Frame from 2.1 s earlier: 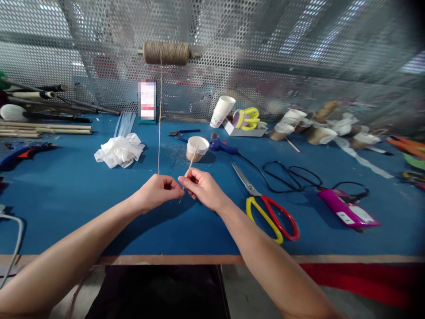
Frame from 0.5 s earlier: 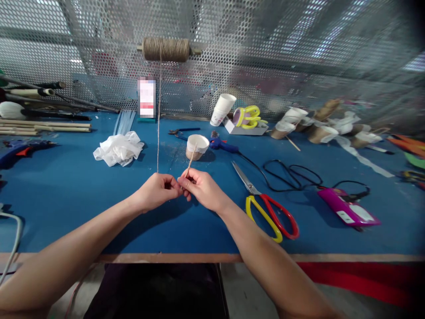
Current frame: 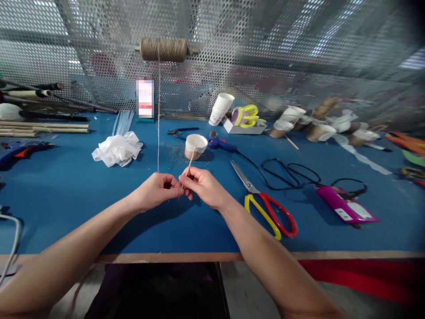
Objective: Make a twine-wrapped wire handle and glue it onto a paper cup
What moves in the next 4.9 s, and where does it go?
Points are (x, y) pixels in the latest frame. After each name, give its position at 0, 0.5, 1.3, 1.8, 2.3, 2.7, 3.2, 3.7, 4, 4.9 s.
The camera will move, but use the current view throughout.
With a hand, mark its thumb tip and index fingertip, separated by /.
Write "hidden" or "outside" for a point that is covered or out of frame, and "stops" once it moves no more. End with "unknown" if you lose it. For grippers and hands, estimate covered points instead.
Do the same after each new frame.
left hand: (186, 190)/(177, 194) (185, 189)/(178, 192) (186, 191)/(178, 195) (186, 190)/(178, 195) (193, 197)/(189, 202) (188, 193)/(179, 197) (190, 191)/(186, 196) (188, 190)/(181, 196) (186, 190)/(179, 196) (184, 189)/(176, 196)
right hand: (177, 176)/(181, 183) (177, 174)/(184, 181) (175, 178)/(182, 183) (175, 179)/(181, 182) (179, 186)/(186, 191) (175, 183)/(184, 186) stops

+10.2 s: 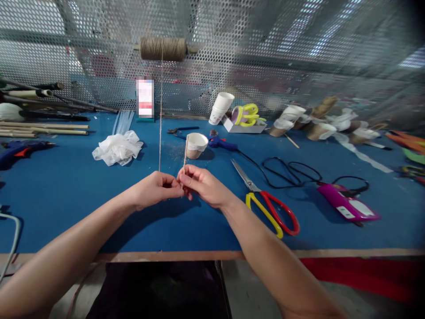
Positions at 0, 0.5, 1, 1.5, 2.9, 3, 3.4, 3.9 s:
twine-wrapped wire: (185, 165) (187, 167) (185, 167) (169, 148) (182, 161) (172, 152) (158, 142) (162, 143)
blue hot glue gun: (222, 143) (222, 143) (222, 143) (221, 142) (206, 141) (219, 140) (219, 169) (213, 173)
left hand: (186, 190)/(177, 197) (183, 190)/(179, 196) (182, 192)/(179, 197) (177, 170)/(170, 176) (186, 180)/(179, 184) (181, 171)/(173, 176) (170, 158)/(164, 163) (173, 161)/(167, 164)
right hand: (176, 176)/(180, 183) (175, 175)/(184, 183) (172, 180)/(179, 186) (226, 149)/(222, 143) (193, 153)/(195, 151) (204, 155)/(203, 152) (210, 183)/(208, 186) (204, 184)/(206, 191)

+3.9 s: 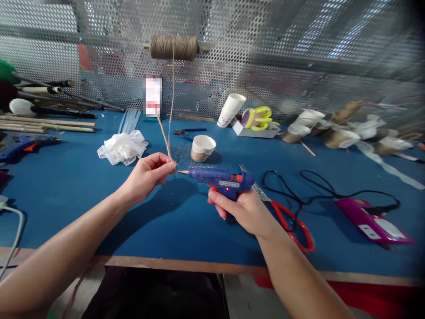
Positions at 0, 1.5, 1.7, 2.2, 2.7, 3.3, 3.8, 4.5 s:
twine-wrapped wire: (167, 145) (161, 149) (162, 149) (162, 148) (162, 147) (161, 146) (161, 146) (157, 141)
blue hot glue gun: (221, 181) (217, 188) (214, 189) (215, 190) (217, 189) (219, 186) (221, 185) (244, 151)
left hand: (178, 164)/(172, 167) (170, 159)/(168, 163) stops
right hand: (210, 191)/(211, 198) (205, 197)/(205, 192) (204, 198)/(204, 192) (204, 199)/(204, 193) (206, 197)/(205, 193) (206, 196)/(204, 195) (208, 194)/(204, 194) (240, 155)/(235, 162)

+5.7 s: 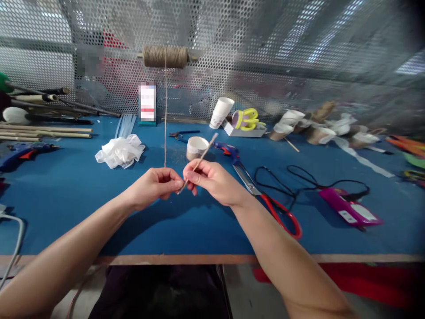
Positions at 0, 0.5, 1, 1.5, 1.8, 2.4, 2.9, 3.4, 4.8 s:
left hand: (185, 181)/(180, 187) (181, 189)/(179, 195) (181, 189)/(178, 195) (181, 192)/(176, 196) (181, 192)/(176, 197) (181, 195)/(176, 199) (185, 192)/(173, 198) (181, 191)/(172, 196) (177, 193)/(176, 197)
right hand: (183, 173)/(186, 177) (188, 172)/(191, 177) (186, 171)/(190, 179) (184, 172)/(191, 180) (182, 173)/(190, 180) (180, 175)/(192, 183) (178, 176)/(192, 185) (177, 181)/(182, 185) (180, 175)/(191, 183)

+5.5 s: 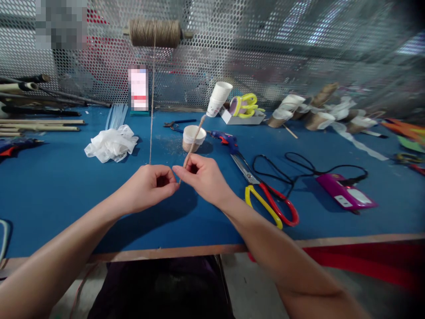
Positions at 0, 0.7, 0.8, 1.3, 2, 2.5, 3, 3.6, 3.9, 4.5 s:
right hand: (174, 167)/(189, 176) (174, 171)/(177, 176) (175, 169)/(180, 175) (176, 168)/(182, 175) (174, 169)/(183, 176) (173, 168)/(188, 177) (172, 171)/(175, 176) (175, 166)/(180, 174) (173, 169)/(180, 176) (171, 168)/(187, 177)

